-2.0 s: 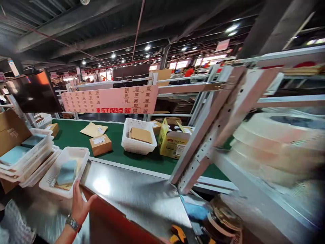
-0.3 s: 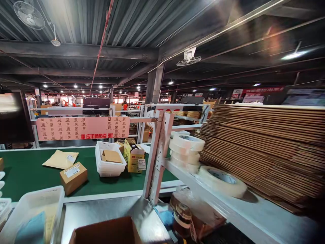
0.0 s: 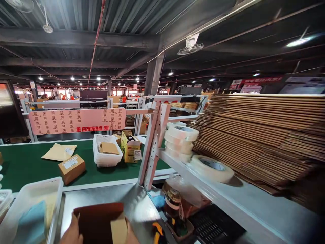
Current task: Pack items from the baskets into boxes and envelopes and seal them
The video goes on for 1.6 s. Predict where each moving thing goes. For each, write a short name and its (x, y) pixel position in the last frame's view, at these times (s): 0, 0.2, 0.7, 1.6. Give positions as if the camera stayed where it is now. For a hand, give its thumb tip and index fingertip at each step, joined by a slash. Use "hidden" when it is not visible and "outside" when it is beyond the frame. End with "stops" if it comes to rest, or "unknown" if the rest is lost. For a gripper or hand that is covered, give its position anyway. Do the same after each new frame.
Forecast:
brown cardboard box: (99, 224) (99, 230) outside outside

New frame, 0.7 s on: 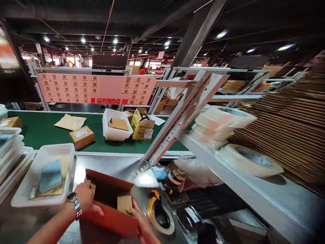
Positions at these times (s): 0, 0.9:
left hand: (104, 213)/(92, 198) (88, 196)/(86, 191)

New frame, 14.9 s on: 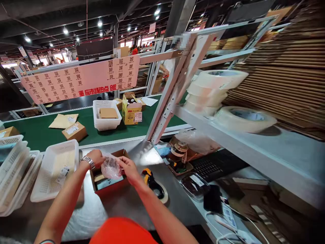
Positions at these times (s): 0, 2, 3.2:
brown cardboard box: (110, 176) (112, 178) (114, 187)
right hand: (116, 159)/(116, 162) (119, 169)/(116, 166) (143, 189)/(144, 179)

